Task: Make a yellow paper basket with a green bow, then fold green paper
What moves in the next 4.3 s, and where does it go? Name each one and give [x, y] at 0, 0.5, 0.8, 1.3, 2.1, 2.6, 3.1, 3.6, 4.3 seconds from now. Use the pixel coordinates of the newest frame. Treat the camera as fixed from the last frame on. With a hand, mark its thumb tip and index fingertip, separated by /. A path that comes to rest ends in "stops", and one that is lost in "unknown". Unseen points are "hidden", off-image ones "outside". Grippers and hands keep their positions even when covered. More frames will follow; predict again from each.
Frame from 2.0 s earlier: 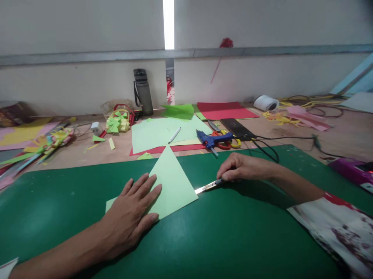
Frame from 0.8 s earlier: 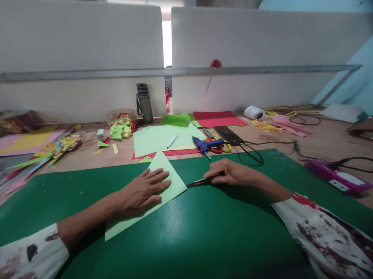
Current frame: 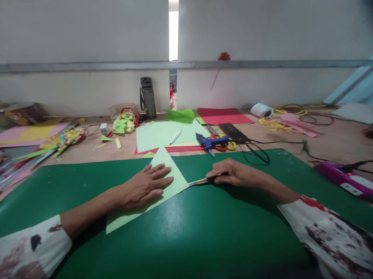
knife with dark handle: [207, 181] [207, 181] [207, 182] [206, 183] [204, 184] [203, 183] [203, 182] [202, 186] [199, 162]
right hand: [213, 182]/[206, 182] [213, 183]/[207, 184] [213, 183]/[207, 183] [212, 184]/[204, 185] [210, 185]/[203, 187] [208, 184]/[201, 185] [206, 184]/[198, 185] [209, 187]/[201, 189] [205, 165]/[198, 161]

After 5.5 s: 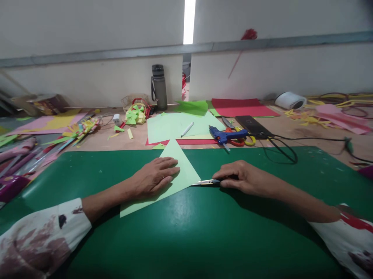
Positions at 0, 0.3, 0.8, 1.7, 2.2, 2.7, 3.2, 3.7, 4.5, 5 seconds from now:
knife with dark handle: [214, 182] [209, 185] [206, 185] [199, 188] [195, 190] [189, 191] [181, 195] [172, 198] [160, 206] [146, 211]
right hand: [220, 184]/[212, 185] [214, 186]/[209, 187] [209, 186]/[202, 185] [204, 188]/[196, 189] [200, 190]/[193, 191] [195, 192]/[189, 194] [187, 195]/[182, 198] [179, 197]/[175, 201] [167, 203]/[163, 206] [156, 208]/[151, 212]

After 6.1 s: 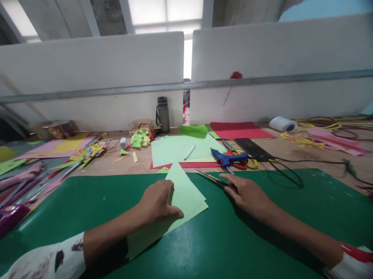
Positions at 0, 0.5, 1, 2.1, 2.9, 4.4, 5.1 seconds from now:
light green paper sheet: [175, 203] [175, 203] [175, 203] [171, 205] [179, 179] [184, 183] [191, 211]
knife with dark handle: [217, 181] [223, 181] [227, 186] stops
left hand: [181, 215]/[172, 196] [178, 210]/[175, 198] [174, 208]/[179, 201] [132, 162]/[130, 154] [171, 195]/[173, 203] [170, 193]/[169, 171] [178, 237]/[181, 246]
right hand: [226, 186]/[218, 177] [230, 187]/[227, 182] [202, 199]/[205, 202] [207, 203]/[206, 208] [214, 188]/[209, 177] [211, 186]/[223, 197] [215, 191]/[230, 201]

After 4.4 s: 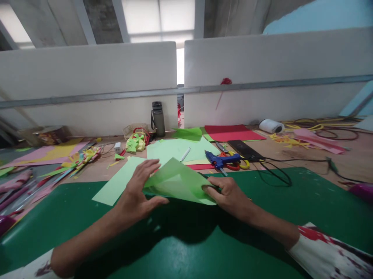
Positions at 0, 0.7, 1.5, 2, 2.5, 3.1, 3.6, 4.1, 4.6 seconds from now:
light green paper sheet: [178, 184] [185, 212] [182, 204] [180, 204] [192, 208] [193, 222] [191, 222] [187, 205] [189, 210]
knife with dark handle: [213, 181] [213, 181] [240, 183] [246, 180] stops
left hand: [165, 195]/[162, 173] [172, 239]/[175, 248] [180, 235]/[184, 243] [187, 238]/[189, 242] [165, 242]/[182, 228] [149, 225]/[171, 220] [151, 244]/[172, 230] [158, 223]/[162, 222] [163, 204]/[156, 216]
right hand: [205, 187]/[216, 196] [209, 192]/[223, 201] [250, 185]/[245, 190] [220, 237]/[205, 209] [224, 213]/[213, 215] [226, 205]/[216, 205] [225, 238]/[211, 230] [221, 217]/[225, 227] [221, 217]/[218, 215]

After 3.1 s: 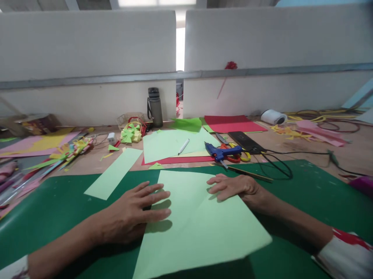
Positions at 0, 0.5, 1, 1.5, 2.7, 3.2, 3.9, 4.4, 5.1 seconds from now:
light green paper sheet: [192, 217] [190, 217] [186, 200] [188, 205] [190, 216] [195, 217] stops
left hand: [146, 219]/[170, 215] [148, 239]/[171, 225] [155, 219]/[160, 218] [160, 199]/[153, 212] [155, 207]/[152, 176] [189, 232]/[188, 200] [200, 234]/[196, 200] [199, 232]/[197, 200] [197, 231]/[196, 199]
right hand: [228, 201]/[218, 200] [226, 233]/[211, 225] [222, 213]/[226, 223] [222, 212]/[219, 210] [207, 204]/[212, 209] [206, 198]/[205, 201] [203, 193]/[211, 204] stops

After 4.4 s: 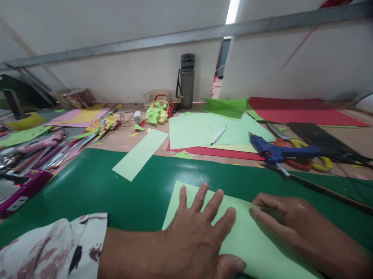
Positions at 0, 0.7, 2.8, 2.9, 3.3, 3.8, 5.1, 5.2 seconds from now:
light green paper sheet: [234, 231] [233, 231] [234, 236] [230, 234] [231, 235] [224, 233] stops
right hand: [251, 206]/[262, 224] [249, 207]/[260, 224] [294, 262]/outside [293, 260]/[301, 272] [288, 242]/[293, 258] outside/[238, 228] outside/[247, 239] outside/[247, 240]

